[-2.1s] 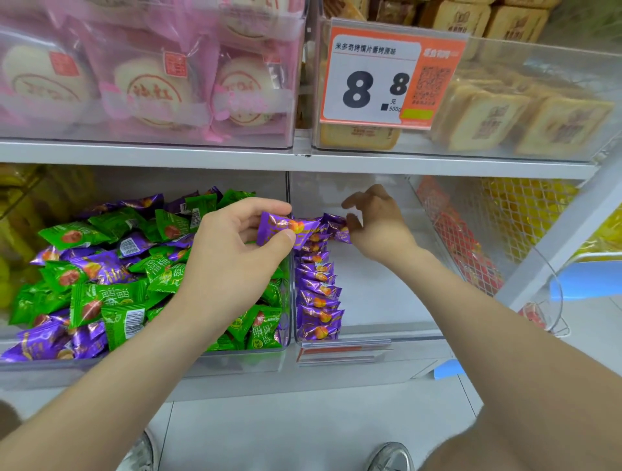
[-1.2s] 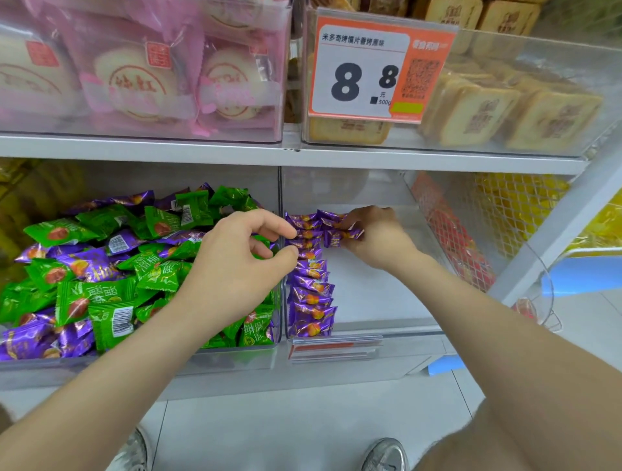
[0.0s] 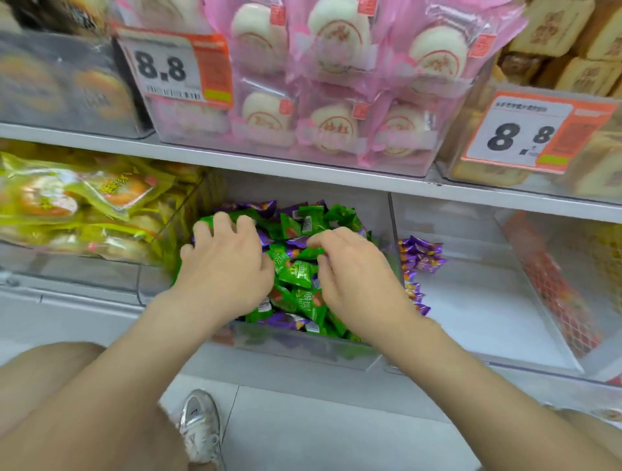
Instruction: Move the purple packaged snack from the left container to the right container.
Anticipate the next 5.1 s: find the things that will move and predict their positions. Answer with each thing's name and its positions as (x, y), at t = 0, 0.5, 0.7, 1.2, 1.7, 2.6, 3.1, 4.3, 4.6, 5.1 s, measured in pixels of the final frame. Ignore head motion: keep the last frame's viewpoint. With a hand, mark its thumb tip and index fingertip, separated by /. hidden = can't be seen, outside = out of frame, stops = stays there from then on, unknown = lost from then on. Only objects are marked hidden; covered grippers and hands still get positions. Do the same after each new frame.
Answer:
purple snack packet: (299, 242) (292, 244) (300, 218) (459, 261) (430, 269) (426, 271) (446, 274) hidden hidden hidden
purple snack packet: (259, 251) (255, 249) (267, 223) (365, 235) (408, 240) (417, 249) (456, 250) (439, 272) (435, 278) hidden
left hand: (262, 258)/(246, 242) (253, 261)/(252, 249) (264, 237)/(272, 217) (361, 247)/(378, 230) (404, 249)/(410, 227) (410, 255)/(415, 234) (425, 264)/(424, 242) (322, 252)/(315, 253) (266, 225)/(277, 210) (267, 241)/(260, 228)
right hand: (327, 263)/(311, 245) (292, 253)/(294, 240) (301, 224)/(302, 225) (455, 249)/(456, 263) (433, 273)/(431, 270) (438, 266)/(432, 259) (460, 259)/(460, 247) (410, 264)/(394, 262) (322, 247)/(316, 234) (284, 217)/(301, 216)

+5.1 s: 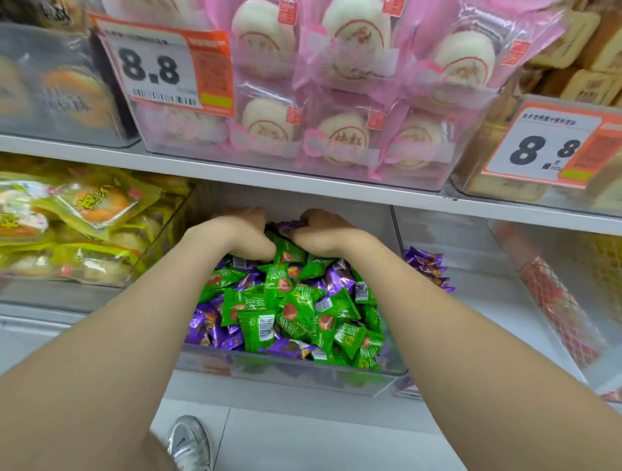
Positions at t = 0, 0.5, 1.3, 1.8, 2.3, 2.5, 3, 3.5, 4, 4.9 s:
purple snack packet: (289, 229) (300, 234) (358, 251) (461, 261) (447, 296) (435, 302) (477, 312) hidden hidden hidden
purple snack packet: hidden hidden (314, 260) (405, 268) (446, 271) (453, 280) (452, 283) (455, 316) (446, 312) (448, 313)
purple snack packet: hidden hidden hidden (373, 244) (418, 264) (421, 277) (416, 266) (418, 258) (422, 271) (465, 329)
left hand: (264, 256)/(257, 242) (261, 262)/(267, 225) (309, 277)/(321, 254) (388, 272)/(398, 259) (428, 284)/(439, 264) (435, 285)/(448, 271) (439, 285)/(458, 271) (414, 273)/(447, 222) (420, 285)/(439, 264) (428, 296)/(444, 293)
right hand: (283, 231)/(299, 228) (299, 249)/(288, 225) (351, 262)/(352, 222) (450, 270)/(451, 261) (449, 304)/(451, 294) (449, 302)/(439, 293) (466, 278)/(451, 266) (454, 317)/(449, 303) (443, 316)/(440, 301) (466, 335)/(467, 326)

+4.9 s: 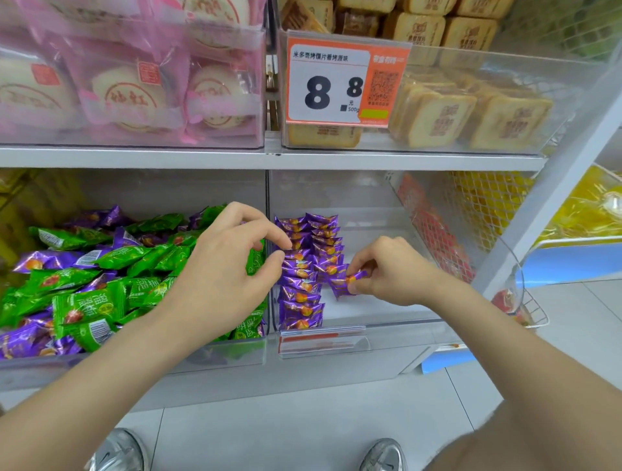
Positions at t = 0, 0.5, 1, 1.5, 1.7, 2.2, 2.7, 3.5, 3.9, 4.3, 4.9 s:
purple snack packet: (347, 283) (334, 282) hidden hidden hidden hidden hidden hidden hidden hidden hidden
purple snack packet: hidden hidden hidden hidden (219, 266) (198, 247) (230, 227) (351, 284) (338, 293) stops
purple snack packet: hidden hidden hidden (147, 337) (147, 337) (164, 311) (167, 235) (262, 230) (268, 235) (270, 233) (310, 247)
left hand: (280, 257)/(293, 251) (281, 255)/(296, 254) (236, 256)/(240, 262) (94, 358)/(112, 303) (107, 366)/(128, 305) (157, 304)/(144, 298) (187, 232)/(197, 227) (268, 240)/(278, 225) (270, 242)/(282, 230) (272, 242)/(284, 226) (312, 252)/(301, 252)
right hand: (347, 288)/(349, 279) (339, 283)/(336, 272) (310, 248)/(292, 250) (241, 279)/(200, 245) (229, 272)/(187, 240) (221, 233)/(193, 223) (231, 244)/(226, 217) (354, 296)/(353, 279) (345, 301)/(342, 285) (341, 290)/(342, 277) (331, 266)/(323, 252)

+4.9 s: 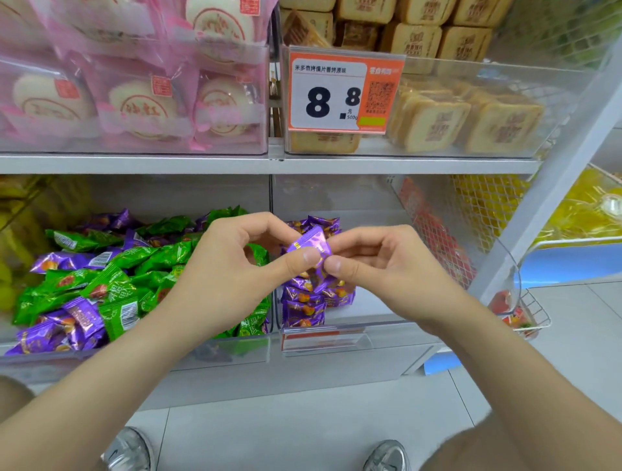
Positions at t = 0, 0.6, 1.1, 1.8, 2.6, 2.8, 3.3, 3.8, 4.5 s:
purple snack packet: (311, 248) (340, 308) stops
purple snack packet: hidden hidden hidden hidden hidden hidden (141, 278) (179, 252) (356, 264)
purple snack packet: hidden hidden hidden hidden (125, 300) (111, 296) (114, 295) (128, 277) (244, 234)
left hand: (313, 252)/(303, 253) (291, 278)/(303, 270) (291, 279)/(302, 272) (87, 256)/(73, 261) (112, 331)/(120, 279) (85, 315)/(115, 273) (122, 323)/(113, 285) (135, 297)/(133, 272) (263, 248)/(262, 222)
right hand: (331, 266)/(324, 252) (355, 307)/(346, 300) (345, 302)/(348, 287) (147, 305)/(140, 284) (164, 273)/(144, 245) (124, 314)/(113, 299) (130, 283)/(125, 283) (174, 269)/(169, 244) (342, 264)/(339, 258)

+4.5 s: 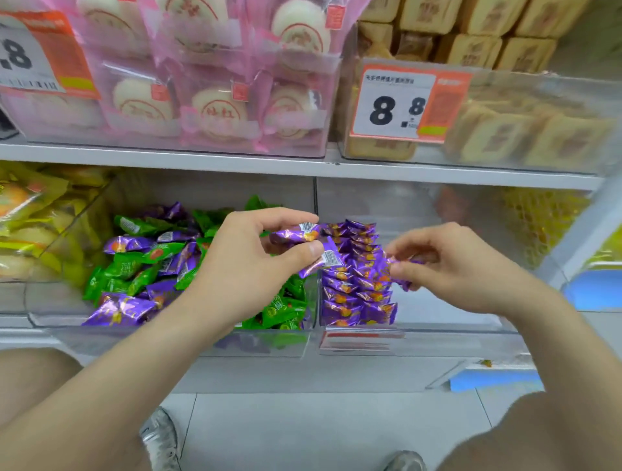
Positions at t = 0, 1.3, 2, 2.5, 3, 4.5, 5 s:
purple snack packet: (299, 233) (361, 267) (383, 319) (383, 320) (385, 310) (385, 310) hidden
purple snack packet: (326, 259) (342, 272) (361, 289) (366, 288) (398, 262) (389, 230) (387, 231)
left hand: (319, 248)/(319, 223) (358, 283)/(360, 249) (367, 281)/(361, 272) (363, 281)/(365, 274) (364, 249)/(372, 251) (356, 267)/(354, 253) (254, 255)/(224, 243)
right hand: (389, 269)/(386, 263) (361, 292)/(362, 255) (403, 324)/(399, 315) (399, 312)/(402, 313) (395, 272)/(391, 257) (408, 227)/(409, 222) (292, 243)/(277, 247)

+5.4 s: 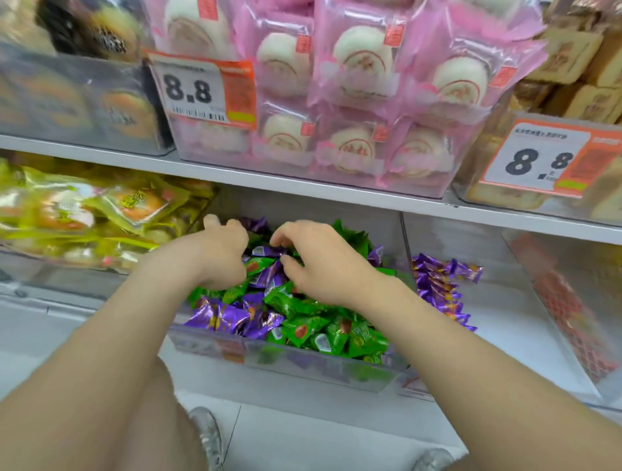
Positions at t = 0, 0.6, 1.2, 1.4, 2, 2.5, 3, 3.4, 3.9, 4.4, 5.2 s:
purple snack packet: hidden (264, 255) (321, 237) (338, 255) (473, 267) (500, 280) (476, 275) (495, 281) (495, 281) (495, 281) hidden
purple snack packet: hidden hidden (295, 264) (309, 283) (409, 279) (458, 285) (457, 286) (458, 284) (487, 280) (524, 277) (479, 295)
purple snack packet: hidden (244, 256) (283, 244) (303, 257) (399, 264) (458, 272) (460, 277) (452, 266) (463, 268) (456, 277) (459, 293)
left hand: (233, 267)/(227, 241) (225, 267)/(244, 258) (319, 280)/(294, 257) (318, 294)/(306, 271) (401, 278)/(397, 259) (447, 280)/(461, 268) (443, 284)/(464, 274) (451, 277)/(455, 265) (473, 280)/(466, 262) (459, 285)/(461, 272) (468, 298)/(470, 282)
right hand: (290, 259)/(278, 244) (271, 275)/(256, 258) (313, 257)/(307, 236) (327, 267)/(323, 253) (451, 258)/(450, 261) (486, 285)/(480, 277) (479, 274)/(468, 268) (485, 257)/(475, 260) (492, 293)/(476, 278) (522, 281)/(524, 266) (487, 298)/(479, 289)

